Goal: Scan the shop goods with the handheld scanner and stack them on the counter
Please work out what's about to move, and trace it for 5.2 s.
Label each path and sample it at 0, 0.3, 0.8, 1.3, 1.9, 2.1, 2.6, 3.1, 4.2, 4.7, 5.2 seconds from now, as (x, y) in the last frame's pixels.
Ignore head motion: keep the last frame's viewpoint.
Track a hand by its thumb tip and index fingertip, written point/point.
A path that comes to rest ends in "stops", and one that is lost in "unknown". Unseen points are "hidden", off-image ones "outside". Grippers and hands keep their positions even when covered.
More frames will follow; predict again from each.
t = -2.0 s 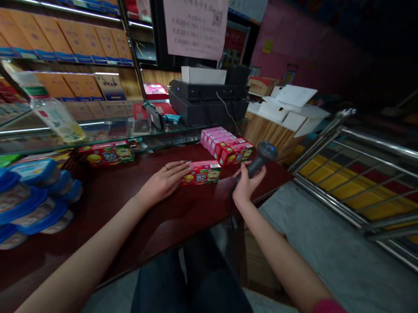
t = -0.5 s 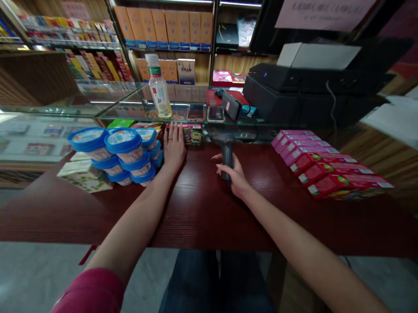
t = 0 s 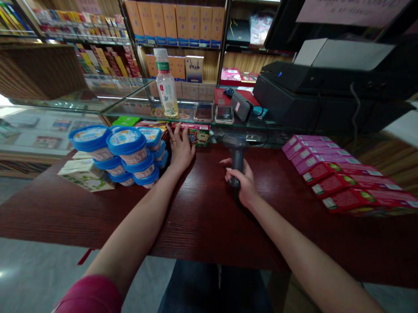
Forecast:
handheld barcode scanner: (237, 156) (238, 156) (251, 153) (265, 187) (295, 197) (393, 232) outside (397, 231) (259, 184) (246, 185) (286, 181)
red snack box: (193, 135) (201, 136) (205, 141) (226, 152) (231, 159) (265, 182) (382, 224) (382, 218) stops
round cup with blue lid: (129, 145) (129, 145) (129, 145) (129, 145) (129, 145) (129, 145) (129, 145) (129, 145) (206, 154) (203, 162) (225, 169)
left hand: (192, 146)/(187, 126) (195, 145)/(191, 126) (199, 147)/(202, 138) (209, 158)/(221, 147) (218, 163)/(225, 153) (242, 185)/(258, 175) (364, 232)/(393, 227) (306, 196)/(327, 173) (204, 160)/(201, 144) (204, 166)/(202, 153) (222, 180)/(231, 166)
right hand: (227, 168)/(231, 161) (229, 167)/(232, 161) (239, 164)/(244, 159) (255, 197)/(258, 193) (279, 206)/(281, 202) (355, 230)/(366, 230) outside (368, 234)/(366, 230) (257, 187)/(243, 181) (246, 193)/(236, 187) (277, 186)/(276, 186)

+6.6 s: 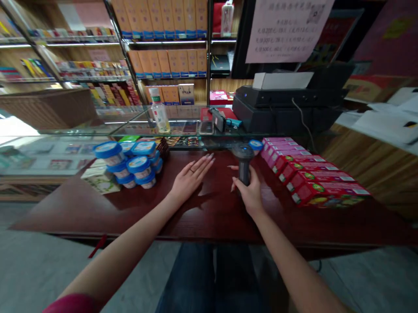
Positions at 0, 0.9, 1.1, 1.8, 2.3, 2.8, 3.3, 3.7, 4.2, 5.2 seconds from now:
handheld barcode scanner: (244, 163) (197, 186) (201, 186) (232, 176) (271, 174) (270, 170) (261, 175) (193, 189) (176, 197) (219, 179)
round cup with blue lid: (140, 166) (167, 167) (177, 168) (193, 164) (258, 141) stops
round cup with blue lid: (147, 180) (147, 180) (147, 180) (147, 180) (147, 180) (147, 180) (147, 180) (147, 180) (151, 182) (197, 167)
left hand: (199, 176)/(213, 161) (162, 171)/(161, 160) (174, 170)/(174, 160) (190, 166)/(190, 156) (251, 143)/(258, 135) (258, 141)/(265, 134) (226, 155)/(237, 141) (154, 182)/(157, 164) (144, 186)/(151, 176) (190, 172)/(192, 163)
right hand: (233, 177)/(239, 166) (193, 201)/(190, 190) (195, 198)/(195, 189) (223, 184)/(228, 182) (265, 183)/(268, 174) (264, 183)/(267, 172) (256, 184)/(250, 178) (194, 197)/(193, 200) (175, 208)/(173, 203) (214, 190)/(215, 187)

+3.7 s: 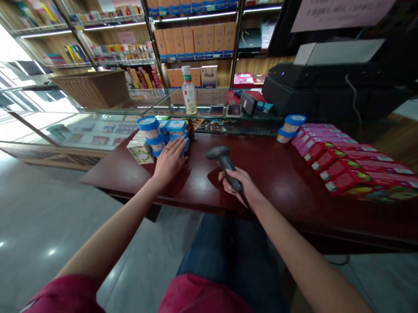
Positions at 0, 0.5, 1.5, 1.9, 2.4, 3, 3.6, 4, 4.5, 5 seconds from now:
handheld barcode scanner: (225, 163) (209, 168) (250, 157) (294, 150) (330, 148) (317, 147) (207, 152) (191, 153) (251, 154) (284, 158)
round cup with blue lid: (182, 147) (182, 156) (224, 147) (254, 146) (308, 106) (301, 110) stops
round cup with blue lid: (148, 127) (148, 127) (148, 127) (148, 127) (148, 127) (148, 127) (148, 127) (151, 125) (220, 137) (248, 142)
left hand: (185, 156)/(189, 140) (176, 159)/(182, 151) (217, 151)/(219, 143) (248, 151)/(255, 143) (303, 109)/(312, 101) (295, 112)/(310, 95) (163, 125)/(164, 105) (149, 132)/(153, 120) (217, 140)/(218, 129) (243, 145)/(246, 135)
right hand: (227, 169)/(224, 173) (209, 177)/(206, 174) (245, 166)/(244, 165) (285, 157)/(288, 156) (314, 155)/(323, 151) (307, 154)/(306, 156) (214, 152)/(202, 158) (193, 158)/(187, 159) (248, 163)/(246, 163) (282, 165)/(275, 165)

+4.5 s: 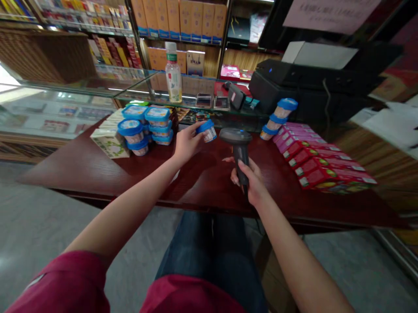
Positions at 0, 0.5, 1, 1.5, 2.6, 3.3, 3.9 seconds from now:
handheld barcode scanner: (240, 151) (270, 156) (314, 153) (315, 154) (179, 155) (217, 163) (269, 155)
round cup with blue lid: (208, 131) (234, 138) (271, 144) (279, 139) (274, 142) stops
round cup with blue lid: (132, 130) (132, 130) (132, 130) (132, 130) (131, 130) (192, 146) (218, 140)
left hand: (204, 134)/(206, 122) (231, 140)/(234, 130) (267, 150)/(277, 143) (276, 143)/(287, 139) (131, 136)/(136, 126) (188, 148)/(189, 140) (214, 142)/(218, 132)
right hand: (237, 161)/(234, 160) (268, 163)/(261, 162) (305, 158)/(302, 158) (305, 158)/(303, 159) (181, 161)/(175, 160) (213, 174)/(212, 169) (263, 160)/(260, 161)

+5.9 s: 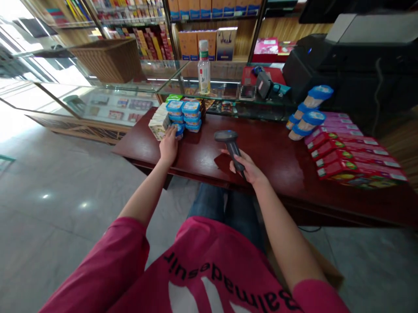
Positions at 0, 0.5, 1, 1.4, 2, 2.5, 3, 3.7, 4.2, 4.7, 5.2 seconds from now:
handheld barcode scanner: (232, 148) (233, 148) (231, 146) (261, 140) (307, 147) (306, 144) (272, 139) (241, 134) (257, 134) (256, 134) (250, 136)
round cup with blue lid: (178, 131) (207, 134) (207, 134) (228, 129) (330, 98) (328, 103) stops
rectangular tub with light blue lid: (191, 109) (191, 109) (191, 109) (191, 109) (191, 109) (191, 109) (191, 109) (193, 107) (227, 127) (227, 129) (219, 127)
left hand: (176, 138)/(178, 127) (204, 137)/(204, 129) (204, 138)/(205, 129) (226, 133)/(228, 123) (321, 105)/(338, 96) (317, 109)/(336, 101) (242, 112)/(248, 92) (193, 110)/(196, 104) (223, 129)/(226, 126) (233, 139)/(232, 125) (219, 131)/(216, 125)
right hand: (233, 155)/(227, 148) (233, 156)/(229, 150) (232, 154)/(226, 150) (255, 149)/(258, 142) (291, 154)/(299, 146) (289, 152)/(298, 144) (265, 151)/(261, 142) (239, 144)/(232, 138) (253, 145)/(246, 140) (253, 144)/(246, 139) (250, 148)/(241, 142)

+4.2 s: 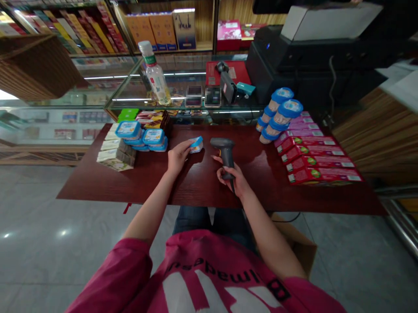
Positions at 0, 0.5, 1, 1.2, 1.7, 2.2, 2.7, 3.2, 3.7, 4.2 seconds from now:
handheld barcode scanner: (226, 153) (225, 153) (220, 157) (220, 157) (220, 157) (278, 161) (294, 163) (247, 151) (211, 155) (212, 156)
rectangular tub with light blue lid: (196, 144) (197, 146) (187, 145) (187, 146) (189, 148) (236, 149) (274, 147) stops
rectangular tub with light blue lid: (153, 136) (153, 136) (153, 136) (153, 136) (153, 136) (153, 136) (153, 136) (153, 136) (154, 138) (179, 140)
left hand: (192, 148)/(195, 142) (205, 155)/(201, 141) (187, 150)/(184, 142) (187, 152)/(184, 143) (188, 153)/(186, 145) (232, 158)/(241, 151) (268, 156)/(281, 149) (205, 152)/(211, 134) (169, 145)/(161, 133) (172, 142)/(174, 135)
right hand: (224, 167)/(216, 160) (223, 167)/(217, 157) (220, 172)/(212, 163) (221, 172)/(212, 163) (222, 172)/(215, 164) (263, 171)/(268, 165) (276, 173)/(288, 166) (243, 162)/(243, 156) (215, 163)/(206, 159) (217, 165)/(205, 163)

